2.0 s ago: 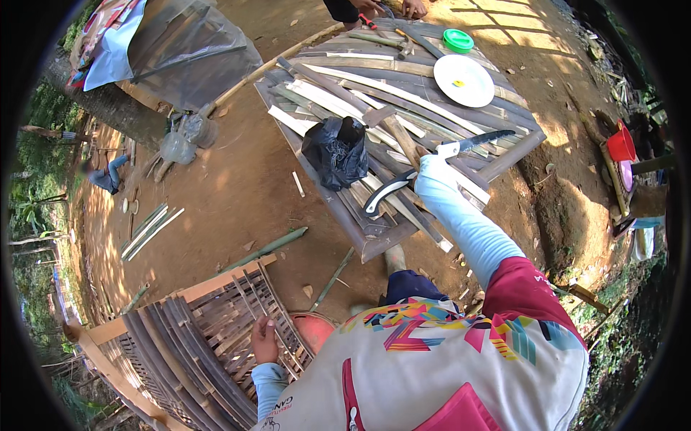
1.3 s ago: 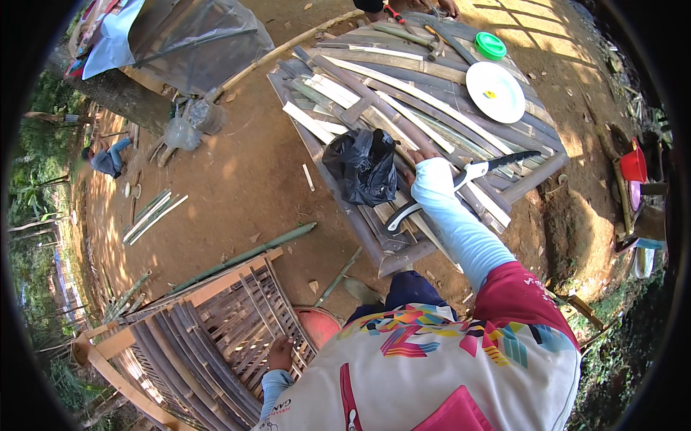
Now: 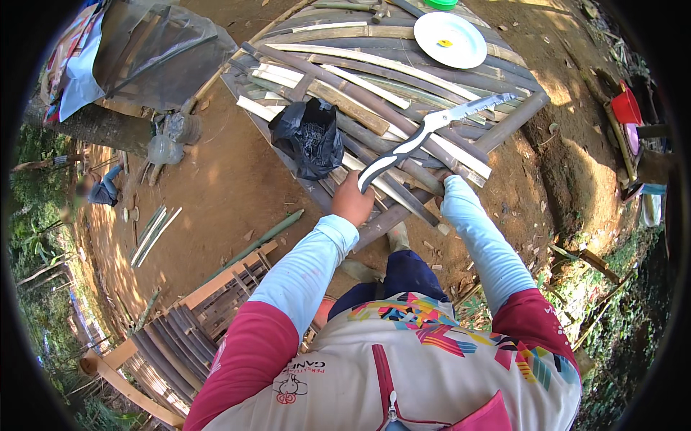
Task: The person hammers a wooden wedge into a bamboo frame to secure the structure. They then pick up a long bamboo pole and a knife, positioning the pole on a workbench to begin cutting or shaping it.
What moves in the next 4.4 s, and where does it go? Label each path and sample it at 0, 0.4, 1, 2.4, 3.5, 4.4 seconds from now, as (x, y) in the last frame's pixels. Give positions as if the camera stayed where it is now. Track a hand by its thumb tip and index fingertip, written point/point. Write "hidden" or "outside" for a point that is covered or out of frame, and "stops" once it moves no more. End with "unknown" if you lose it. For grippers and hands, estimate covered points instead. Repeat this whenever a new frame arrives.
folding saw with black-and-white handle: (430, 125) (423, 118) (419, 115) (417, 130) stops
long green-grey split bamboo pole: (389, 153) (414, 184) (460, 224) (197, 178) (219, 353) (219, 380)
left hand: (371, 190)/(358, 176) (355, 165)/(344, 158) (354, 162)/(342, 152) (268, 246)/(267, 235) (287, 385)/(278, 382) (228, 401)/(220, 405)
right hand: (435, 195)/(439, 188) (477, 248)/(480, 233) (527, 329)/(534, 321) (364, 269)/(364, 246) (185, 346)/(192, 335) (116, 288)/(118, 279)

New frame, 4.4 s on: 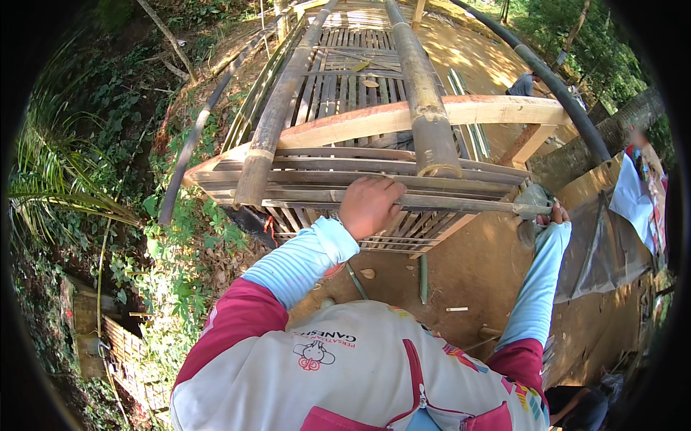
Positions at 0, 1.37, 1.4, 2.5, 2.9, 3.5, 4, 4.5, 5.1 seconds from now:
long green-grey split bamboo pole: (410, 200) (419, 181) (420, 180) (464, 250) (495, 318) (499, 330) (529, 332) (573, 360) (586, 354)
left hand: (396, 208)/(399, 192) (352, 196)/(349, 180) (352, 196)/(349, 179) (369, 268)/(371, 259) (444, 313)/(465, 286) (534, 301)/(533, 302) (599, 291)/(594, 295) (619, 325)/(612, 342) (625, 331)/(618, 351)
right hand: (557, 203)/(555, 205) (521, 183)/(527, 171) (522, 183)/(528, 171) (538, 247)/(545, 233) (499, 322)/(527, 309) (408, 372)/(419, 373) (405, 421)/(403, 425) (414, 397)/(416, 402) (485, 371)/(486, 381)

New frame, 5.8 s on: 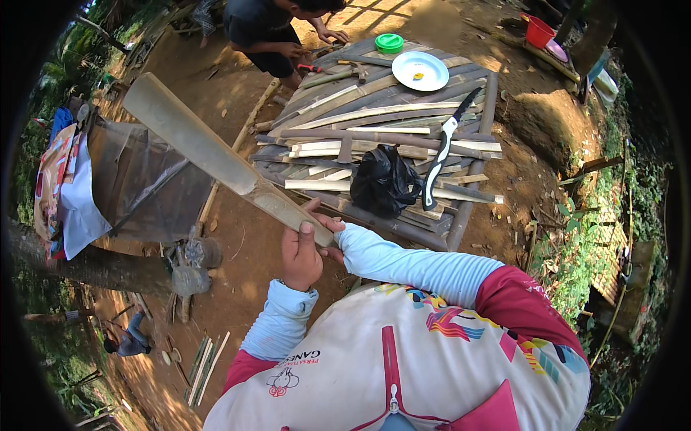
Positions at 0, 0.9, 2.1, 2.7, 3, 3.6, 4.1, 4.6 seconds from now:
wooden-handled hammer: (370, 147) (371, 149) (444, 228) (473, 232) (490, 218) (489, 239) stops
long green-grey split bamboo pole: (270, 200) (257, 208) (402, 204) (448, 219) (456, 217) (463, 223) (461, 222) (457, 221)
left hand: (301, 224)/(305, 195) (260, 237)/(267, 232) (390, 231)/(402, 228) (437, 233)/(436, 240) (443, 233)/(441, 239) (451, 239)/(446, 240) (447, 238)/(442, 241) (443, 238)/(438, 241)
right hand: (325, 253)/(327, 237) (384, 145)/(386, 148) (441, 239)/(444, 214) (477, 238)/(480, 224) (483, 240)/(485, 226) (489, 253)/(493, 238) (482, 255)/(485, 243) (475, 252)/(481, 239)

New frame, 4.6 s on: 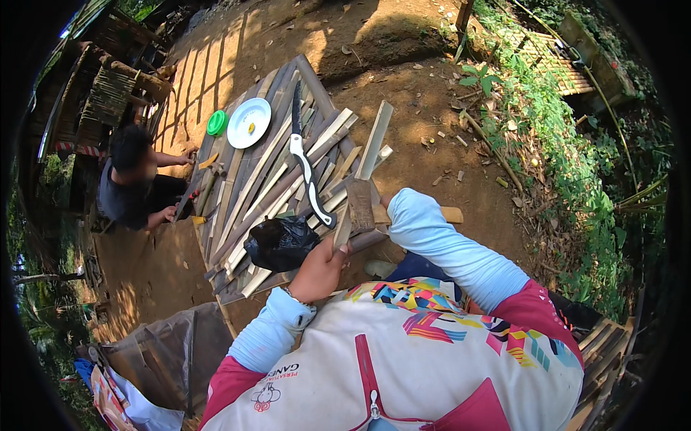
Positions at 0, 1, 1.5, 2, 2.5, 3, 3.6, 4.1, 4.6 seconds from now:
wooden-handled hammer: (381, 213) (440, 175) (506, 147) (348, 192) (272, 206) (280, 196) stops
folding saw with black-and-white handle: (298, 151) (298, 151) (298, 151) (298, 151) (298, 151) (309, 153) (369, 140) (446, 161) (440, 167)
long green-grey split bamboo pole: (345, 223) (397, 191) (399, 209) (329, 244) (244, 250) (273, 229) (327, 237) (322, 266) (315, 266)
left hand: (345, 249)/(347, 252) (389, 220)/(389, 227) (387, 238)/(388, 242) (329, 262)/(340, 272) (254, 275)/(261, 275) (265, 254)/(286, 257) (315, 265)/(309, 257) (355, 260)/(349, 247) (351, 259)/(348, 239)
right hand: (387, 227)/(385, 210) (436, 198)/(433, 191) (497, 170)/(497, 164) (367, 209)/(364, 195) (285, 210)/(292, 198) (320, 189)/(329, 168) (392, 189)/(401, 167) (432, 205)/(442, 203) (426, 207)/(436, 208)

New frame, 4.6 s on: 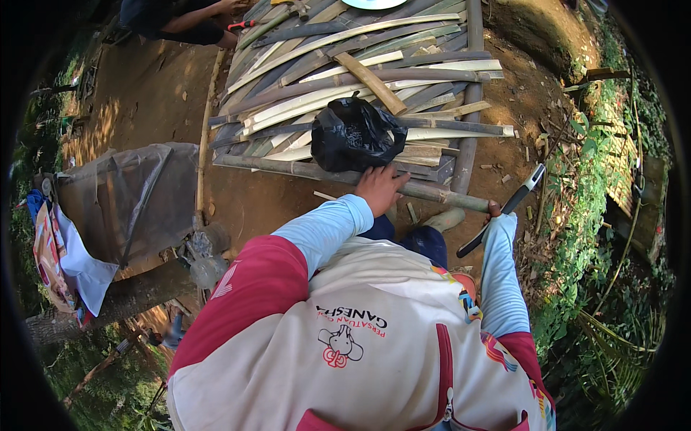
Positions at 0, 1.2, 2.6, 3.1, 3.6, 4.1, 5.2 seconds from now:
folding saw with black-and-white handle: (530, 182) (525, 176) (470, 278) (470, 277) (467, 280) (468, 284) (475, 279)
long green-grey split bamboo pole: (351, 177) (385, 176) (390, 180) stops
left hand: (398, 197)/(408, 175) (462, 196)/(470, 177) (472, 191)/(467, 174) (472, 192)/(465, 176) (473, 191)/(464, 178) (429, 179)/(439, 165) (440, 194)/(449, 175)
right hand: (491, 199)/(495, 206) (476, 186)/(482, 197) (461, 294)/(466, 288) stops

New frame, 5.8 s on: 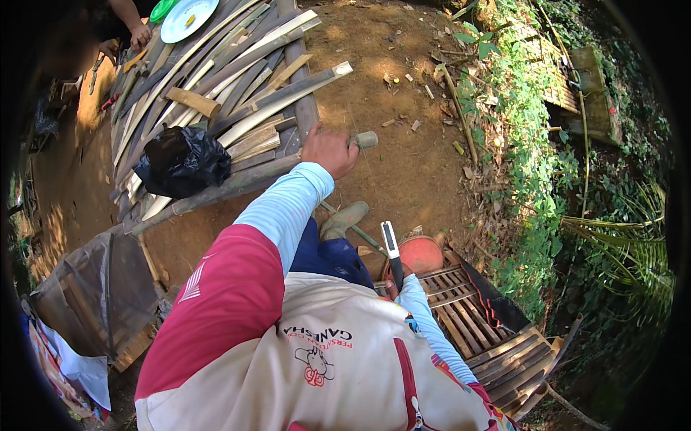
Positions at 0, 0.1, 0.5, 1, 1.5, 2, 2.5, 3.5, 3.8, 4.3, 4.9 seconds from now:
folding saw with black-and-white handle: (391, 242) (390, 243) (393, 248) (391, 246) (388, 236) (389, 236) (387, 244) (364, 200) (370, 221) (364, 187) (375, 239)
left hand: (353, 144)/(344, 140) (352, 145)/(344, 142) (356, 143)/(343, 145) (356, 143)/(341, 147) (356, 144)/(340, 147) (356, 144)/(338, 147) (353, 144)/(337, 148) stops
right hand: (388, 274)/(393, 261) (388, 273)/(392, 261) (390, 279)/(394, 266) (392, 279)/(395, 267) (394, 272)/(393, 268) (395, 265)/(395, 262) (391, 261)/(393, 266) (378, 246)/(380, 251) (379, 256)/(382, 260) (376, 236)/(382, 245) (381, 270)/(385, 279)

